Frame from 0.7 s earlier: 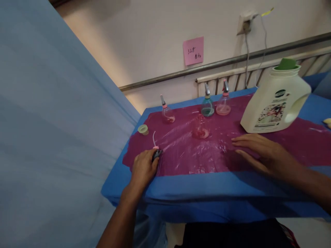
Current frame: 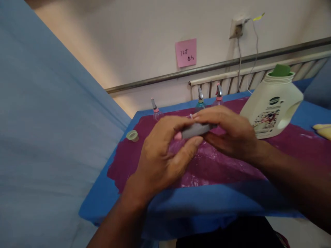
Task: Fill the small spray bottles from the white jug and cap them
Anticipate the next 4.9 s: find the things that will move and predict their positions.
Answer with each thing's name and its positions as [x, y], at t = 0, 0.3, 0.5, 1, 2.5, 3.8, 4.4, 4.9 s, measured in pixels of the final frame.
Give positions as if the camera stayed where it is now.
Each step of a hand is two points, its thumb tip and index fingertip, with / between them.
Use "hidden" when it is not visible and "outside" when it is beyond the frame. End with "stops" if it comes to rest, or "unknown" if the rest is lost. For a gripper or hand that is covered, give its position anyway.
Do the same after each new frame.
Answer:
pink and grey spray head: [194, 130] [226, 55] [214, 69] [192, 105] [198, 109] [195, 110] [200, 112] [196, 113]
left hand: [195, 138]/[192, 124] [194, 126]/[178, 110] [200, 138]/[184, 121] [199, 138]/[188, 122] [196, 136]/[192, 130] [195, 137]/[188, 121] [190, 135]/[195, 127] [197, 141]/[193, 122]
right hand: [199, 133]/[193, 126] [216, 78]/[226, 69] [208, 85]/[216, 78] [192, 111]/[193, 105] [193, 119]/[195, 116] [195, 119]/[194, 117] [199, 122]/[194, 117] [190, 122]/[191, 109]

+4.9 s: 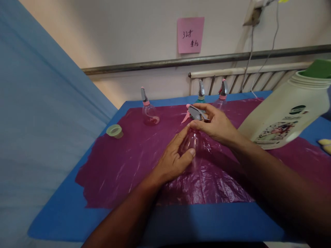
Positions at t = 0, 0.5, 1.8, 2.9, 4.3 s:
pink and grey spray head: [195, 114] [190, 112] [187, 98] [168, 93] [168, 93]
clear pink spray bottle: [192, 149] [189, 147] [182, 124] [169, 113] [169, 113]
clear teal spray bottle: [201, 101] [201, 101] [201, 101] [198, 113] [194, 149]
pale green and grey spray head: [201, 89] [201, 89] [201, 89] [203, 92] [203, 128]
left hand: [194, 150]/[190, 125] [192, 148]/[187, 122] [195, 150]/[192, 151] [197, 153]/[192, 159] [204, 159]/[196, 137]
right hand: [187, 125]/[190, 108] [191, 126]/[188, 104] [182, 108]/[186, 105] [198, 99]/[206, 87] [198, 140]/[205, 119]

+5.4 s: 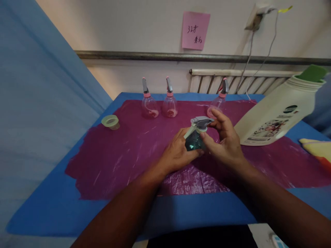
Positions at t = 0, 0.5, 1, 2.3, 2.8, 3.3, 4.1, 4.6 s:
clear teal spray bottle: [195, 141] [195, 141] [196, 141] hidden hidden [194, 143] [197, 118] [230, 84]
pale green and grey spray head: [200, 124] [200, 123] [201, 123] [138, 143] [117, 168] [117, 159] stops
white jug with green spout: [278, 114] [278, 114] [278, 114] [278, 114] [278, 114] [278, 114] [278, 114] [254, 116]
right hand: [201, 134]/[212, 110] [202, 136]/[212, 109] [200, 135]/[212, 109] [131, 161]/[110, 148] [120, 163]/[105, 168] [196, 138]/[189, 124] [296, 109]/[319, 92] [275, 111]/[269, 111]

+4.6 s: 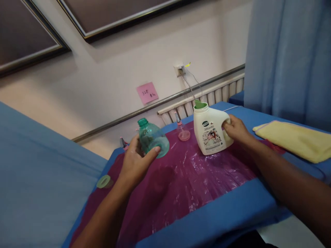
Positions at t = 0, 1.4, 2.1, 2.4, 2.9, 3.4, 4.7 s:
clear teal spray bottle: [153, 139] [152, 149] [154, 153] stops
white jug with green spout: [211, 130] [204, 136] stops
left hand: [160, 146]/[150, 134] [154, 159]/[148, 141] [153, 164]/[153, 144] [151, 164]/[153, 143] [150, 165]/[154, 144] [149, 163]/[154, 142] [148, 162]/[155, 141]
right hand: [220, 122]/[219, 121] [203, 124]/[200, 123] [201, 126]/[198, 124] [200, 126]/[196, 123] [198, 128]/[195, 125] stops

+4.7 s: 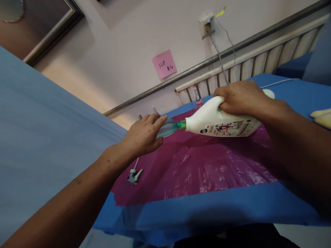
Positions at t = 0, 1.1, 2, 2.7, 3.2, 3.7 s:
clear teal spray bottle: [167, 128] [168, 128] [168, 126] [170, 123] [172, 120] [172, 118]
left hand: [159, 138]/[167, 118] [159, 136]/[168, 117] [159, 135]/[169, 116] [160, 130]/[172, 114] [165, 125]/[177, 115] [164, 125]/[175, 111]
right hand: [219, 105]/[216, 102] [218, 105]/[216, 103] [220, 102]/[218, 102] [221, 103]/[217, 101] [222, 103]/[217, 102] [226, 101]/[219, 99]

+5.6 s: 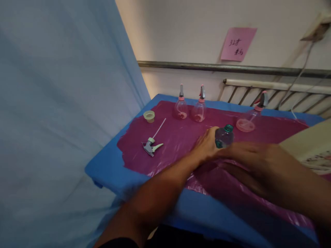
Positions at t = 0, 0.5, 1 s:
pale green and grey spray head: [151, 147] [149, 150] [197, 101]
right hand: [238, 167]/[231, 161] [150, 145]/[150, 147] [193, 109]/[189, 97]

